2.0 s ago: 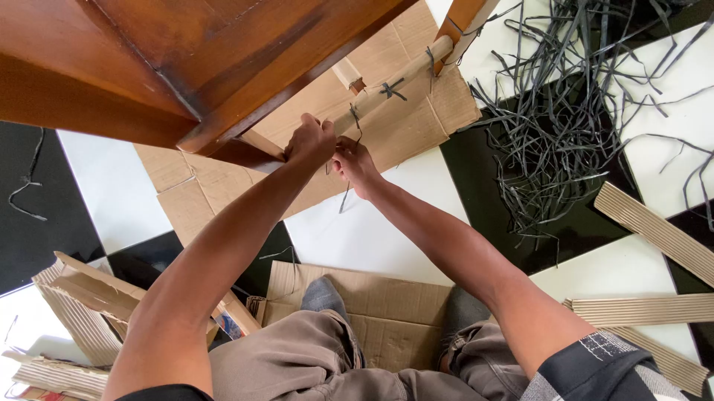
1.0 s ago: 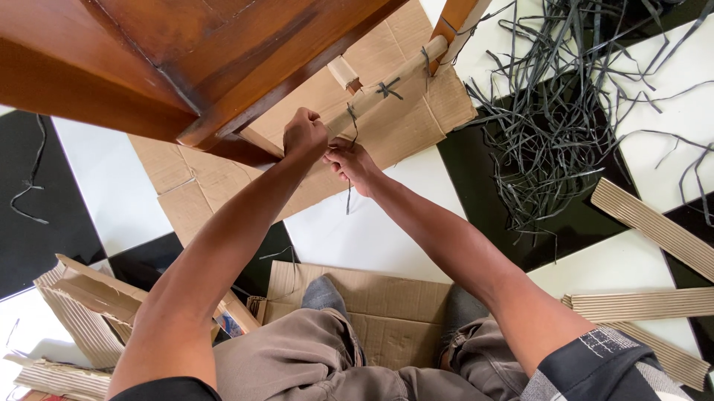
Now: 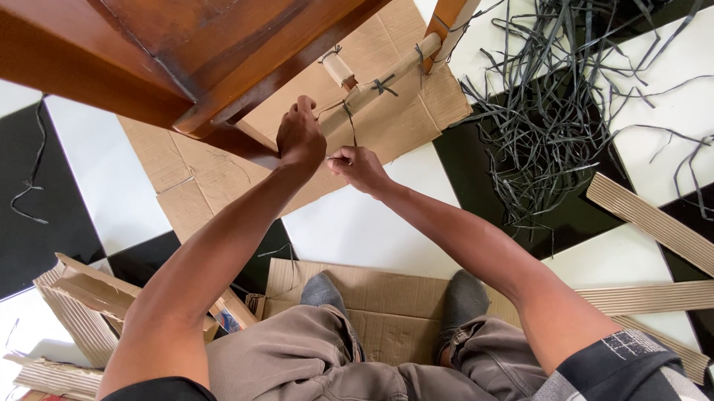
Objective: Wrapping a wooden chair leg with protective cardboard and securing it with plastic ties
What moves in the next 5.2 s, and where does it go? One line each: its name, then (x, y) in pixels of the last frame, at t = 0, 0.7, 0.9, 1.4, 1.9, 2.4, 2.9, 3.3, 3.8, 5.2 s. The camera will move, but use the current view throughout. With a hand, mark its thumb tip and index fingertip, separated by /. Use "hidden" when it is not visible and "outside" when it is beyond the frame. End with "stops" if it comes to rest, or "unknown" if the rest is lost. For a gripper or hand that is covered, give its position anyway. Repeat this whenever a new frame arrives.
black plastic tie: (328, 156) (325, 144) (319, 151) (319, 151) (323, 152) (319, 146) (313, 138) (314, 132) (309, 131) (316, 144)
left hand: (313, 123)/(313, 109) (332, 160)/(330, 161) (325, 176)/(324, 178) (326, 179)/(325, 181) (322, 186)/(338, 174) (339, 176)/(334, 178) (338, 172)/(338, 170) (335, 166)/(336, 165) (328, 176)/(329, 170) (329, 162)/(325, 161)
right hand: (331, 167)/(330, 169) (355, 172)/(358, 176) (345, 169)/(356, 175) (336, 159)/(346, 164) (344, 174)/(355, 176) (333, 145)/(342, 146) (300, 123)/(330, 127) (304, 125)/(316, 122) (332, 102)/(338, 98) (319, 150)/(325, 156)

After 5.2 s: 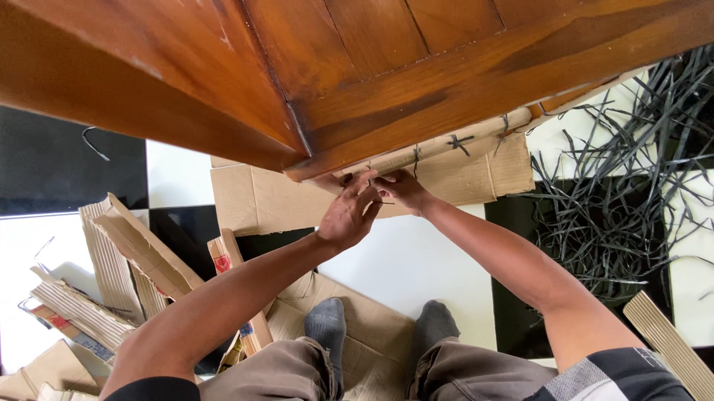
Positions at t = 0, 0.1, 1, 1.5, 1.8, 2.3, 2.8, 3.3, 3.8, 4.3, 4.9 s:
left hand: (379, 204)/(376, 203) (381, 210)/(377, 209) (380, 211)/(384, 209) (380, 212)/(386, 209) (380, 212)/(386, 210) (379, 219)/(371, 208) (374, 213)/(377, 211) (373, 214)/(374, 216) (382, 174)/(385, 176) (370, 175)/(378, 176) (378, 168)/(379, 171)
right hand: (369, 182)/(371, 187) (371, 184)/(374, 196) (384, 224)/(386, 232) (399, 222)/(405, 224) (382, 190)/(386, 190) (379, 189)/(382, 191) (386, 197)/(388, 199) (381, 188)/(381, 187) (393, 187)/(397, 197) (390, 183)/(398, 194) (392, 184)/(388, 180)

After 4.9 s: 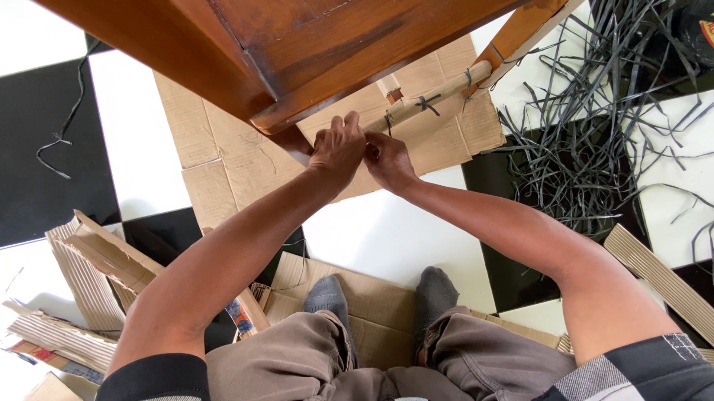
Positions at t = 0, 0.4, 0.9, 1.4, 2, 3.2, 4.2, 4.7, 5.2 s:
left hand: (348, 138)/(350, 140) (344, 140)/(348, 143) (354, 149)/(358, 141) (348, 164)/(350, 147) (354, 167)/(352, 168) (354, 169)/(351, 173) (342, 171)/(342, 178) (340, 176)/(345, 184) (342, 179)/(346, 183)
right hand: (363, 148)/(359, 146) (360, 146)/(359, 142) (366, 155)/(364, 155) (359, 154)/(356, 150) (360, 157)/(357, 154) (361, 162)/(359, 160) (362, 131)/(364, 134) (362, 141)/(369, 141) (356, 129)/(352, 127)

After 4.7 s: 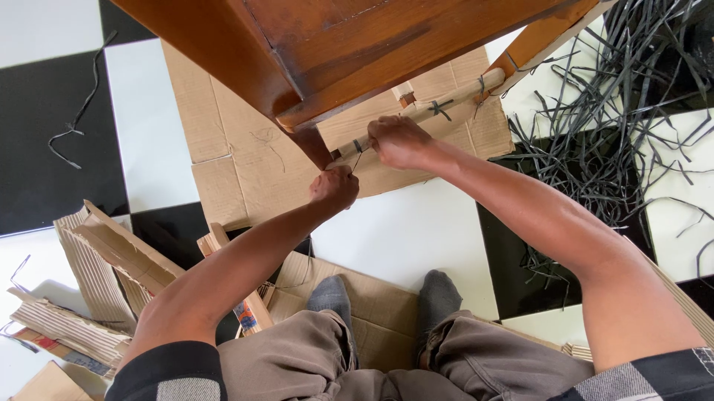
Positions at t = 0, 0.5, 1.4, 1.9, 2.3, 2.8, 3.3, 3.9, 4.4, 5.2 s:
left hand: (350, 178)/(354, 187) (351, 181)/(355, 185) (360, 166)/(365, 171) (359, 162)/(364, 146) (358, 156)/(358, 154) stops
right hand: (374, 145)/(380, 145) (368, 132)/(365, 131) (363, 157)/(364, 156) (366, 150)/(369, 155) (368, 153)/(368, 155) (367, 149)/(368, 149) (366, 151)/(366, 152) (365, 149)/(366, 154) (364, 156)/(363, 154) (364, 157)/(363, 151)

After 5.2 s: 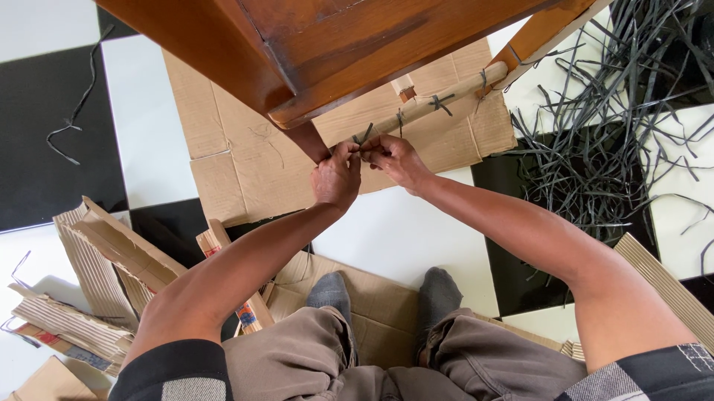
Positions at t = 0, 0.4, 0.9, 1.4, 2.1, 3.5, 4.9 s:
wooden chair: (321, 52) (321, 52) (321, 52) (321, 52) (321, 52) (361, 40) (486, 34)
left hand: (355, 156)/(356, 154) (356, 157)/(354, 156) (352, 157)/(350, 155) (352, 159)/(350, 157) (327, 176)/(316, 182) (359, 105)/(366, 65) (468, 121)/(455, 98)
right hand: (363, 155)/(361, 148) (362, 157)/(362, 148) (373, 149)/(380, 148) (379, 145)/(385, 145) (408, 138)/(426, 117) (474, 66)/(490, 8) (566, 44)/(526, 15)

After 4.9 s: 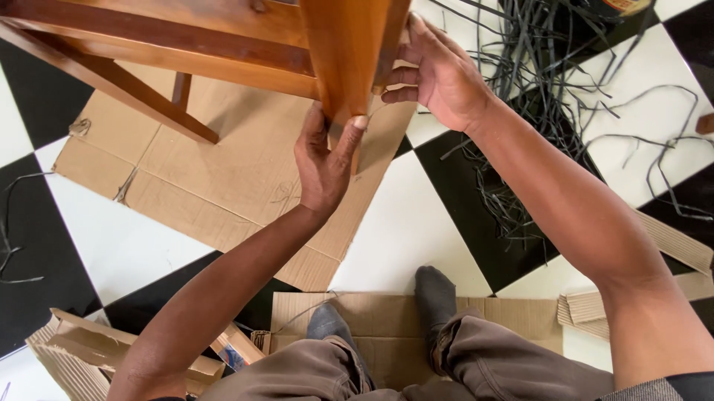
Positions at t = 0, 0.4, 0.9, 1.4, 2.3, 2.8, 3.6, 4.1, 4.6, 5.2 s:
wooden chair: (279, 50) (316, 38) (327, 50) stops
folded cardboard strip with red and blue print: (236, 349) (236, 349) (236, 349) (236, 349) (283, 223) (350, 206) (395, 137) stops
left hand: (363, 123)/(349, 105) (391, 172)/(373, 158) (392, 211)/(391, 203) (351, 211)/(353, 205) (298, 230)/(286, 223) (344, 222)/(331, 203) (397, 151)/(366, 137) (424, 141)/(385, 102) (427, 140)/(393, 112) (404, 140)/(385, 116)
right hand: (418, 33)/(385, 17) (472, 116)/(456, 119) (439, 195)/(436, 194) (378, 225)/(376, 218) (340, 212)/(330, 179) (360, 217)/(355, 192) (398, 147)/(412, 102) (393, 157)/(394, 135) (391, 153)/(397, 134) (506, 159)/(500, 161)

